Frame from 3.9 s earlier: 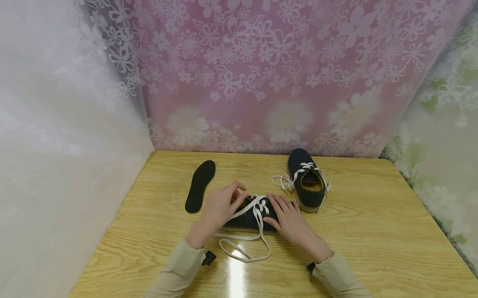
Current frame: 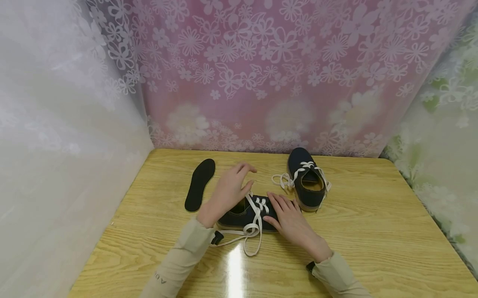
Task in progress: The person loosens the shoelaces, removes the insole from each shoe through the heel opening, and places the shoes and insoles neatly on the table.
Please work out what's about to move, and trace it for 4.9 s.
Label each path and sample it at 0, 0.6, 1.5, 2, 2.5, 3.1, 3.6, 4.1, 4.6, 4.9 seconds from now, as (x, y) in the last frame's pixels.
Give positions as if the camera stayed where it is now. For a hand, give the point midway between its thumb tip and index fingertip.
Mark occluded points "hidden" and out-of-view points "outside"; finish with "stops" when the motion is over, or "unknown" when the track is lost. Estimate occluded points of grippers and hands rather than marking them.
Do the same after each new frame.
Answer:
left hand: (260, 178) (261, 195) (262, 209) (262, 184) (265, 184) (262, 192) (265, 178) (256, 184) (245, 189) (244, 200)

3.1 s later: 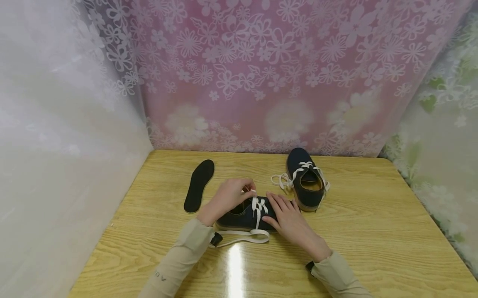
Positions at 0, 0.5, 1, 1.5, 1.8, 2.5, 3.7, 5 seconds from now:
left hand: (261, 193) (264, 179) (254, 184) (243, 189) (243, 200) stops

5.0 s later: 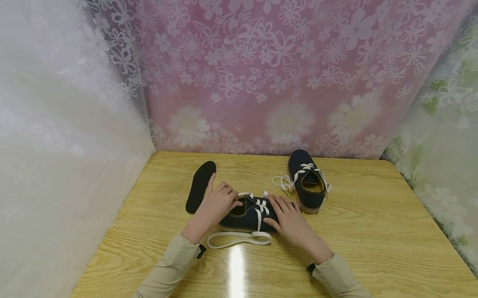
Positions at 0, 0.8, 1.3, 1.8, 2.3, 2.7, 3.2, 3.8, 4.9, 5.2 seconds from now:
black insole: (237, 209) (236, 205) (233, 204) (234, 207) (234, 206) (233, 205) (232, 204) (232, 205) (229, 199) (225, 197)
left hand: (243, 202) (242, 191) (236, 193) (246, 209) (246, 209) (243, 208) (238, 205) (243, 209) (233, 201) (234, 200)

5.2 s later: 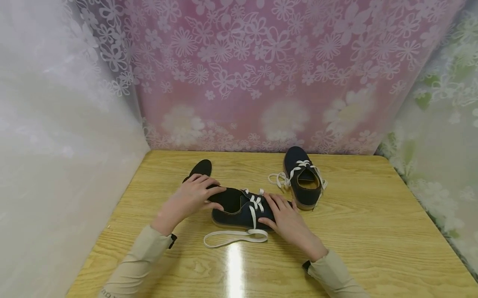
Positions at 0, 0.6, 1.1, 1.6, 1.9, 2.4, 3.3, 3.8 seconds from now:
black insole: (220, 196) (218, 197) (211, 194) (202, 190) (203, 182) (202, 179) (214, 190) (213, 192)
black insole: (202, 169) (202, 169) (202, 169) (202, 169) (202, 169) (202, 169) (202, 169) (196, 180)
left hand: (230, 199) (234, 201) (226, 197) (217, 194) (213, 185) (214, 178) (223, 186) (223, 189)

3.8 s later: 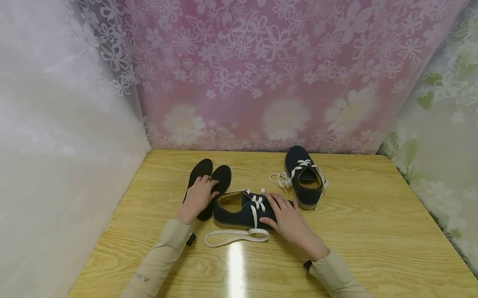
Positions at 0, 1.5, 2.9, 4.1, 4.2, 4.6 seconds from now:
left hand: (224, 188) (225, 182) (256, 191) (253, 192) stops
right hand: (267, 205) (268, 205) (247, 237) (270, 220) (270, 219) (271, 214)

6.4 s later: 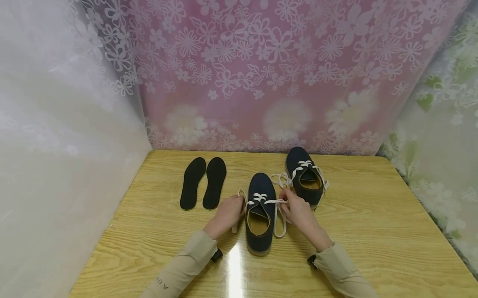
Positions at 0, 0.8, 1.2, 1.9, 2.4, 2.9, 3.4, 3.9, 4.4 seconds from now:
navy sneaker with white laces: (260, 213) (260, 213) (260, 213) (266, 201) (279, 190) (316, 179) (349, 184) (353, 200) (346, 197)
left hand: (247, 207) (252, 200) (252, 201) (259, 189) (273, 178) (309, 166) (343, 171) (349, 187) (341, 188)
right hand: (285, 200) (278, 202) (273, 206) (279, 194) (294, 183) (327, 176) (367, 176) (371, 194) (363, 192)

